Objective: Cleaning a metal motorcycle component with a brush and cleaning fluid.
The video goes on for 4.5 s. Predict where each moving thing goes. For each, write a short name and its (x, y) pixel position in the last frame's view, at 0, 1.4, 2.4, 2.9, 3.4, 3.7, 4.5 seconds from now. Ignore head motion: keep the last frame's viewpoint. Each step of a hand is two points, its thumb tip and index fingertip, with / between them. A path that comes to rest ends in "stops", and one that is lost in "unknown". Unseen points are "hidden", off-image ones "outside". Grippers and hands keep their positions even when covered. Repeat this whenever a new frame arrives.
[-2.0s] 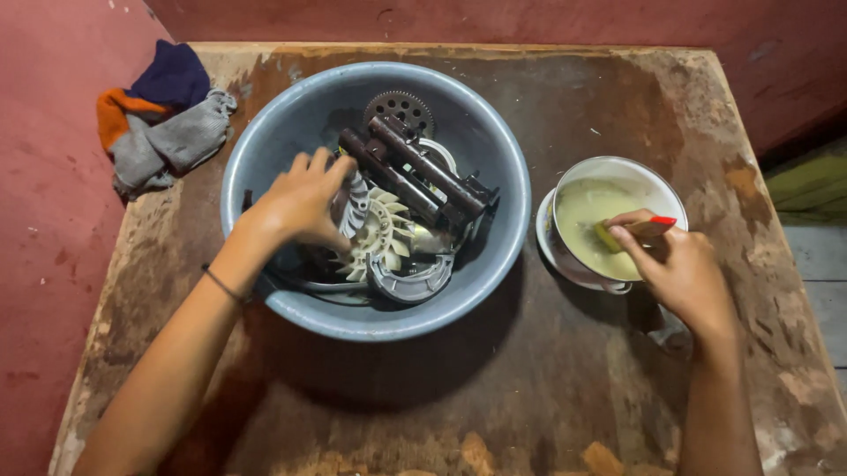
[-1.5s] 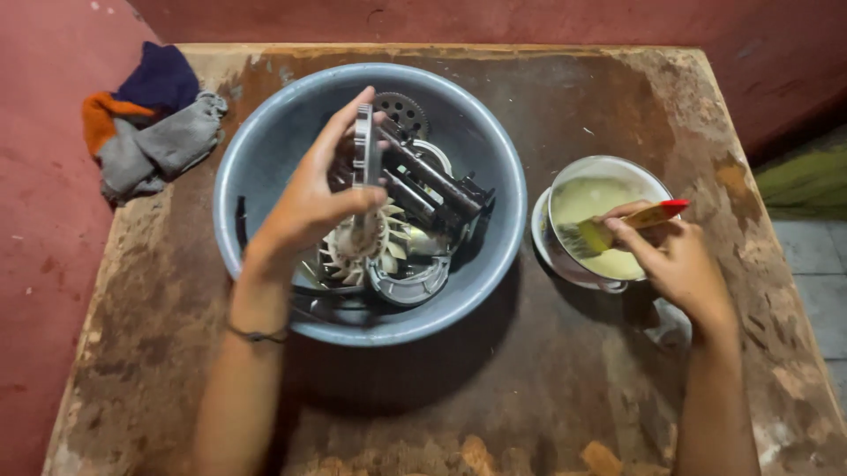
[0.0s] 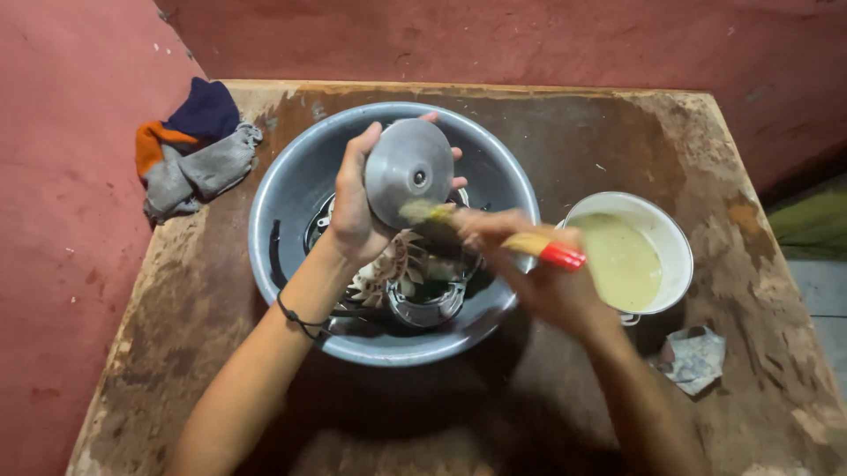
round finned metal pulley disc: (410, 173) (425, 194) (442, 197) (444, 198) (452, 221) (425, 191) (421, 169)
wooden paintbrush with red tip: (492, 234) (507, 241) (555, 209) (526, 222) (522, 254) (478, 314) (494, 240)
left hand: (372, 124)/(439, 116) (392, 138)/(460, 136) (408, 144)/(472, 141) (404, 144)/(473, 143) (434, 189)/(488, 157) (404, 168)/(445, 129) (404, 148)/(420, 153)
right hand: (475, 257)/(468, 240) (488, 253)/(483, 238) (519, 221)/(517, 207) (511, 233)/(506, 212) (523, 260)/(516, 236) (479, 321)/(463, 299) (481, 261)/(474, 248)

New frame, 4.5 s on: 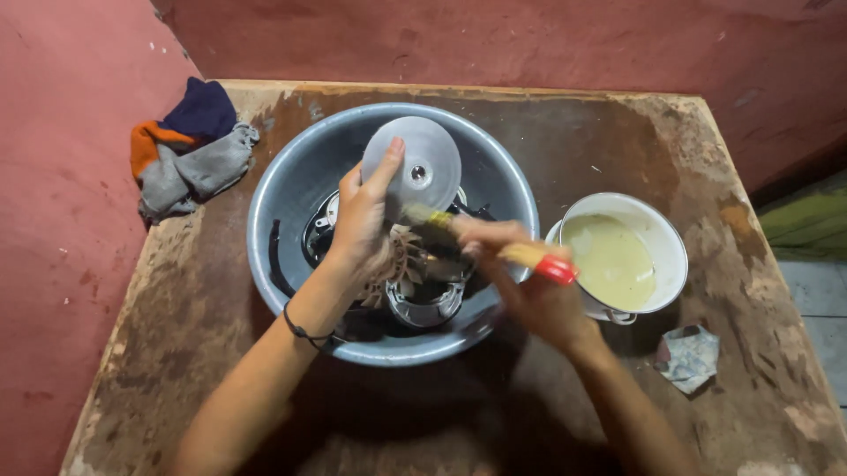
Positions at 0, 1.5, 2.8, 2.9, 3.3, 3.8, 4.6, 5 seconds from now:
round finned metal pulley disc: (413, 169) (409, 171) (434, 186) (420, 172) (407, 165) (404, 167) (405, 170) (411, 170)
wooden paintbrush with red tip: (487, 239) (526, 200) (522, 222) (474, 270) (483, 252) (465, 268) (462, 265) (458, 261)
left hand: (395, 148)/(412, 154) (369, 157)/(384, 132) (389, 159)/(423, 139) (374, 154)/(411, 134) (355, 152)/(390, 130) (362, 153)/(392, 127) (352, 152)/(387, 127) (362, 154)/(393, 129)
right hand: (475, 260)/(468, 248) (495, 211)/(496, 200) (509, 228)/(502, 218) (473, 265)/(463, 251) (466, 248)/(468, 235) (457, 254)/(455, 249) (454, 258)/(442, 241) (450, 243)/(448, 231)

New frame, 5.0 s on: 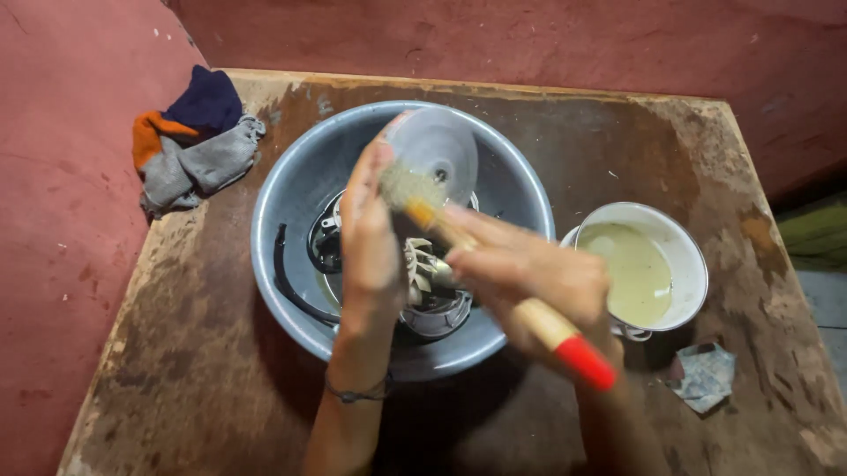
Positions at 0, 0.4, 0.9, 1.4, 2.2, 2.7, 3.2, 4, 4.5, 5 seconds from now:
round finned metal pulley disc: (431, 163) (429, 160) (424, 159) (436, 168) (429, 165) (409, 159) (406, 161) (400, 160) stops
wooden paintbrush with red tip: (487, 270) (484, 277) (581, 170) (581, 180) (561, 243) (659, 244) (656, 247) (660, 257) (653, 252) (654, 247)
left hand: (380, 144)/(412, 116) (373, 143)/(406, 115) (375, 142)/(403, 107) (389, 146)/(417, 109) (377, 145)/(399, 107) (340, 143)/(373, 105) (336, 144)/(371, 104) (329, 148)/(362, 108) stops
right hand: (479, 250)/(478, 237) (464, 267)/(466, 252) (574, 166)/(570, 159) (586, 162)/(573, 135) (524, 223)/(519, 196) (642, 241)/(641, 228) (627, 252)/(623, 243) (627, 265)/(619, 255) (619, 260)/(610, 250) (628, 251)/(623, 241)

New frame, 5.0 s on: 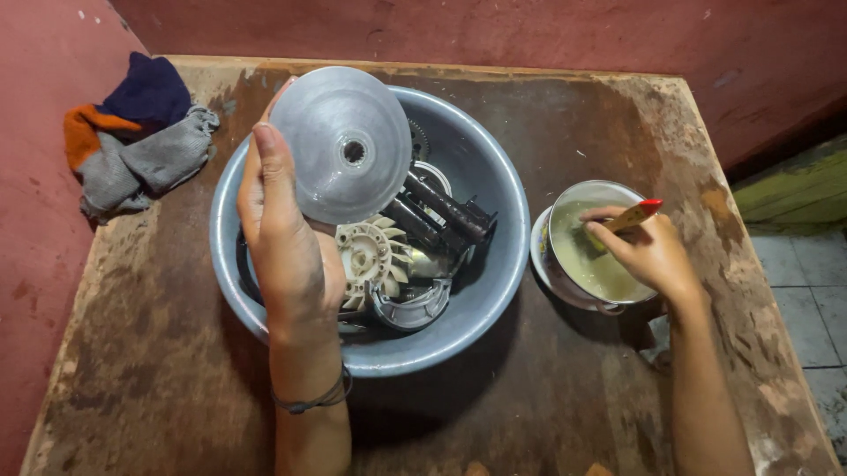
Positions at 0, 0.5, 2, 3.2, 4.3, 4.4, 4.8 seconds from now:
round finned metal pulley disc: (341, 145) (341, 139) (365, 140) (350, 120) (367, 140) (377, 150) (369, 141)
wooden paintbrush with red tip: (617, 225) (635, 234) (423, 235) (443, 271) (464, 246) (505, 202) (470, 261)
left hand: (254, 132)/(297, 90) (247, 131)/(288, 95) (337, 140)/(327, 105) (272, 130)/(277, 96) (300, 126)/(315, 108) (319, 131)/(333, 114) (301, 128)/(319, 110)
right hand: (592, 230)/(587, 220) (605, 242)/(597, 235) (395, 204)/(380, 175) (384, 242)/(371, 214) (410, 232)/(397, 204) (432, 181)/(425, 154) (412, 239)/(402, 214)

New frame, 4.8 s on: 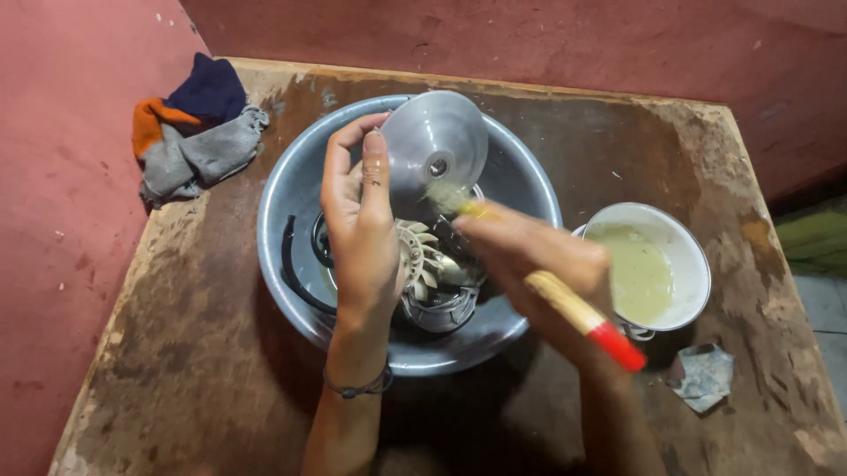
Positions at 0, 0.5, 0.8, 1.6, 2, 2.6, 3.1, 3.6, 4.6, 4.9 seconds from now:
round finned metal pulley disc: (433, 152) (432, 142) (454, 135) (439, 136) (439, 131) (425, 133) (410, 137) (420, 138) (431, 137) (432, 138)
wooden paintbrush with red tip: (527, 271) (534, 251) (533, 250) (582, 283) (575, 277) (499, 267) (480, 298) (532, 244) (476, 301) (537, 248)
left hand: (373, 137)/(389, 121) (370, 140)/(384, 110) (425, 151)/(430, 120) (442, 154)/(408, 108) (430, 150)/(395, 111) (387, 139)/(377, 105) (358, 135)/(362, 104) (360, 135)/(372, 104) (372, 139)/(382, 99) (371, 143)/(376, 101)
right hand: (470, 246)/(464, 221) (480, 235)/(473, 207) (478, 208)/(477, 179) (513, 238)/(512, 222) (512, 235)/(513, 216) (458, 226)/(454, 210) (450, 260)/(433, 243) (482, 221)/(472, 202) (454, 257)/(440, 242) (495, 215)/(490, 196)

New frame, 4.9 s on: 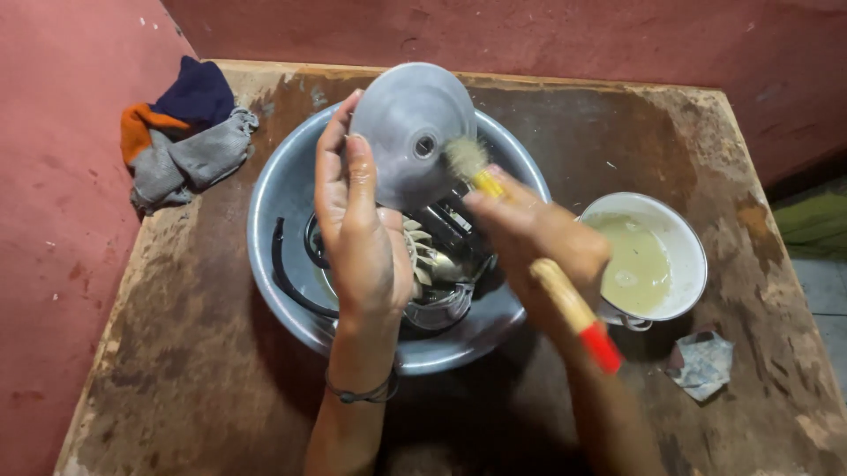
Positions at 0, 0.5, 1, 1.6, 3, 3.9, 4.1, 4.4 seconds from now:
round finned metal pulley disc: (414, 135) (413, 139) (418, 142) (411, 137) (433, 146) (432, 176) (452, 164) (440, 167)
wooden paintbrush with red tip: (527, 246) (464, 305) (490, 294) (548, 232) (521, 259) (566, 223) (500, 306) (528, 268)
left hand: (350, 143)/(354, 99) (354, 138)/(360, 101) (358, 143)/(366, 106) (347, 145)/(352, 110) (419, 169)/(417, 106) (440, 201)/(404, 90) (432, 216)/(408, 88) (433, 204)/(408, 96)
right hand: (482, 212)/(475, 193) (452, 278)/(419, 259) (463, 272)/(431, 250) (487, 221)/(476, 206) (483, 217)/(469, 195) (499, 200)/(490, 186) (466, 254)/(455, 244) (495, 235)/(476, 222)

